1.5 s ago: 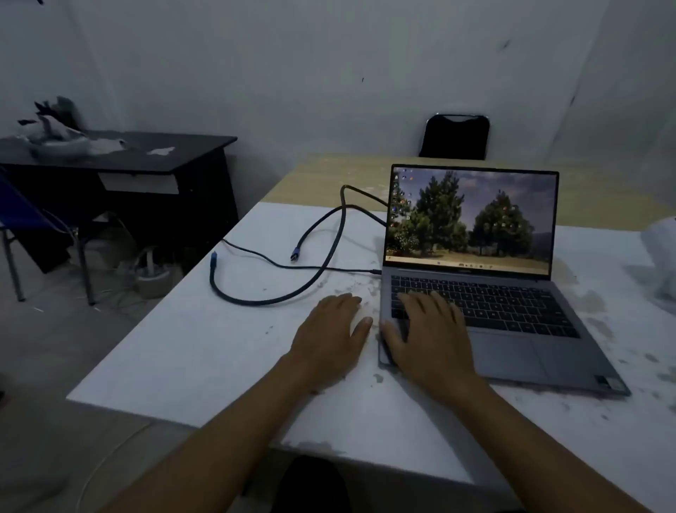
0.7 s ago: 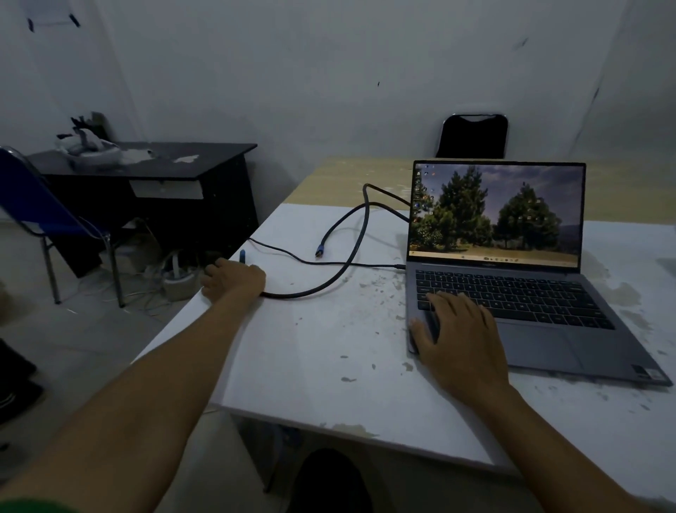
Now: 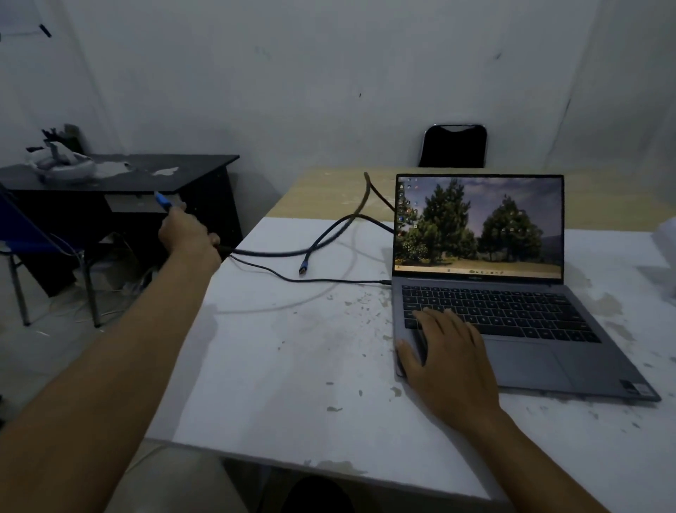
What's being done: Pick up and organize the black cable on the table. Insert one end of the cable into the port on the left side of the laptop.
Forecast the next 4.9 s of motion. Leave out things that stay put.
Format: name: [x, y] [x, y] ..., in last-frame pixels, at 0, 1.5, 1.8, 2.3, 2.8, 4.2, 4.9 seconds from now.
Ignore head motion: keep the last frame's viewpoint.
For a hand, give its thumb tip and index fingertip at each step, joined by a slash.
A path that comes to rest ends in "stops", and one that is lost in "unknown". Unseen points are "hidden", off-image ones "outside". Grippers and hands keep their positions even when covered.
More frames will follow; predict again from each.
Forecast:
thick black cable with blue plugs: [368, 182] [309, 184] [298, 194] [283, 189] [300, 190] [362, 195] [360, 195]
left hand: [184, 216]/[191, 216] [171, 287]/[164, 286] [161, 293]/[152, 295] [176, 271]/[174, 268] [194, 251]/[200, 248] [371, 298]/[370, 312] [379, 296]/[375, 297]
right hand: [403, 340]/[418, 310] [290, 263]/[311, 263] [302, 257]/[293, 257] [358, 244]/[359, 232] [338, 256]/[337, 248] [416, 333]/[418, 322] [391, 355]/[414, 313]

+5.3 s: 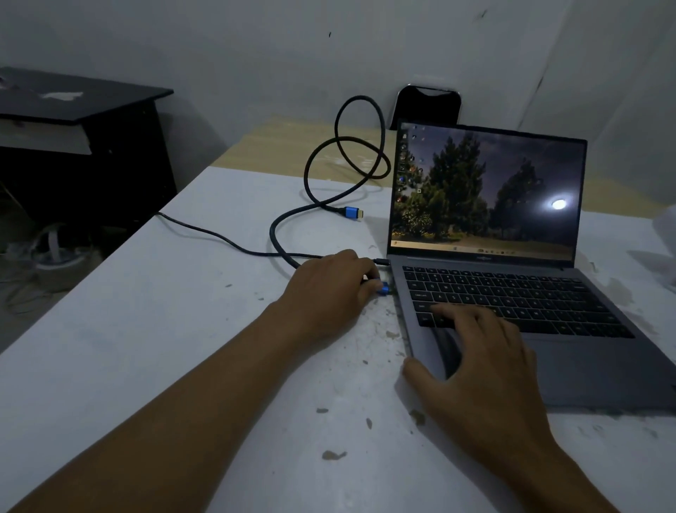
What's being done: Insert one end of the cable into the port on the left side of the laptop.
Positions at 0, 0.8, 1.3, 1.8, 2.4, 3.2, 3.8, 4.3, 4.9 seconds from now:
thick black cable with blue plugs: [354, 141] [355, 139] [355, 139] [357, 139] [363, 142] [367, 141] [371, 142] [376, 144] [370, 141]
left hand: [380, 274]/[377, 277] [371, 262]/[369, 275] [374, 265]/[373, 272] [381, 270]/[379, 276] [376, 275]/[378, 266] [384, 275]/[384, 266] [384, 276]/[390, 264] [386, 274]/[390, 260] [387, 273]/[392, 258]
right hand: [410, 363]/[431, 308] [409, 362]/[427, 311] [409, 363]/[426, 312] [408, 364]/[425, 313] [410, 362]/[425, 313] [408, 357]/[413, 294] [409, 356]/[409, 300] [407, 360]/[408, 310] [411, 356]/[408, 303]

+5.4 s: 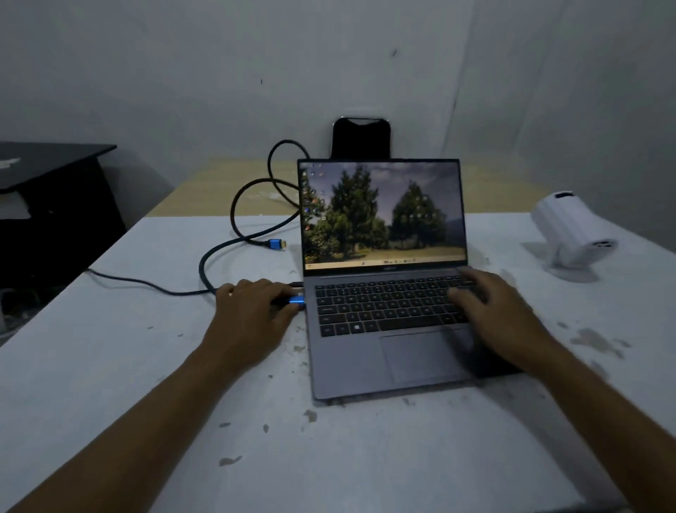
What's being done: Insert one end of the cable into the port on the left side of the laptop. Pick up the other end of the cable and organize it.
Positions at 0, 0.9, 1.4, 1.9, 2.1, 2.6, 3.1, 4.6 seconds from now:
thick black cable with blue plugs: [275, 181] [289, 181] [285, 182] [282, 180] [282, 177] [277, 181] [251, 159] [221, 179]
left hand: [297, 298]/[296, 288] [292, 294]/[293, 285] [293, 295]/[294, 288] [295, 297]/[294, 290] [265, 257]/[274, 250] [245, 222]/[227, 230] [215, 191]/[213, 203] [213, 117]/[212, 132]
right hand: [449, 287]/[455, 269] [493, 298]/[489, 276] [486, 303]/[486, 279] [484, 299]/[481, 275] [497, 286]/[496, 271] [499, 274]/[493, 271] [497, 273]/[493, 270] [289, 59]/[269, 67]

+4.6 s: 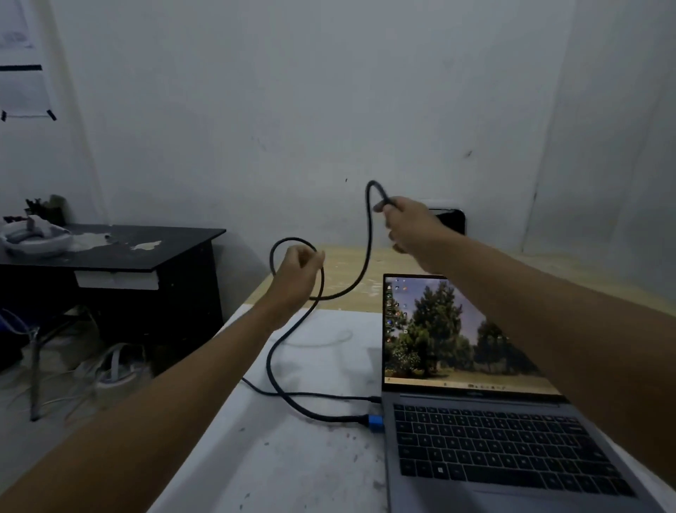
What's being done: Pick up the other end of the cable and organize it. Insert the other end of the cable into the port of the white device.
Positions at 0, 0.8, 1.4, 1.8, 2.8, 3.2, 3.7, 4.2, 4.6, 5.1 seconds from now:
thick black cable with blue plugs: [320, 297] [377, 321] [613, 385] [628, 394] [630, 395] [628, 391] [602, 383] [611, 392] [614, 396] [618, 395]
left hand: [321, 249]/[317, 257] [330, 347]/[325, 335] [624, 413]/[626, 403] outside outside outside outside outside outside outside
right hand: [388, 205]/[372, 213] outside/[669, 293] outside outside outside outside outside outside outside outside

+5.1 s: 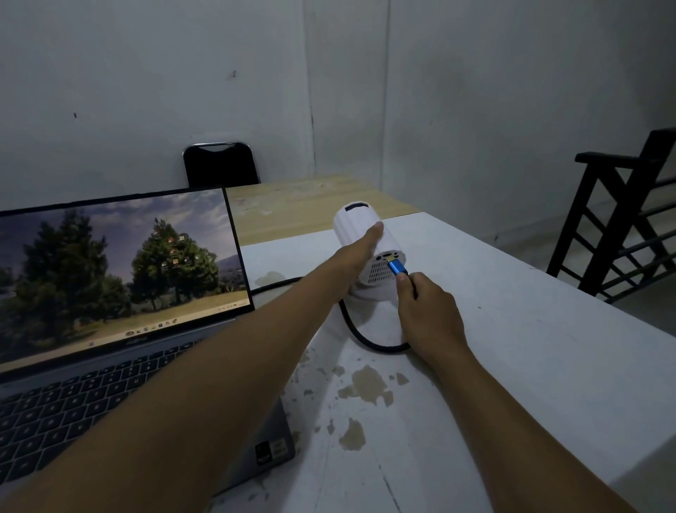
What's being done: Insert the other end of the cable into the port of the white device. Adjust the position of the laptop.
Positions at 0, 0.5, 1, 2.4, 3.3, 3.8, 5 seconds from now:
thick black cable with blue plugs: [264, 289] [262, 288] [262, 287] [258, 287] [209, 299] stops
open gray laptop: [121, 347] [121, 347] [121, 347] [121, 347] [121, 347] [121, 347] [64, 382]
left hand: [379, 221]/[378, 256] [387, 227]/[378, 262] [387, 230]/[380, 262] [393, 233]/[375, 263] [348, 211]/[319, 219] outside outside
right hand: [402, 274]/[400, 298] [400, 272]/[400, 295] [399, 271]/[396, 292] [405, 273]/[404, 281] [388, 273]/[415, 262] [267, 333]/[287, 316] [163, 497]/[200, 409]

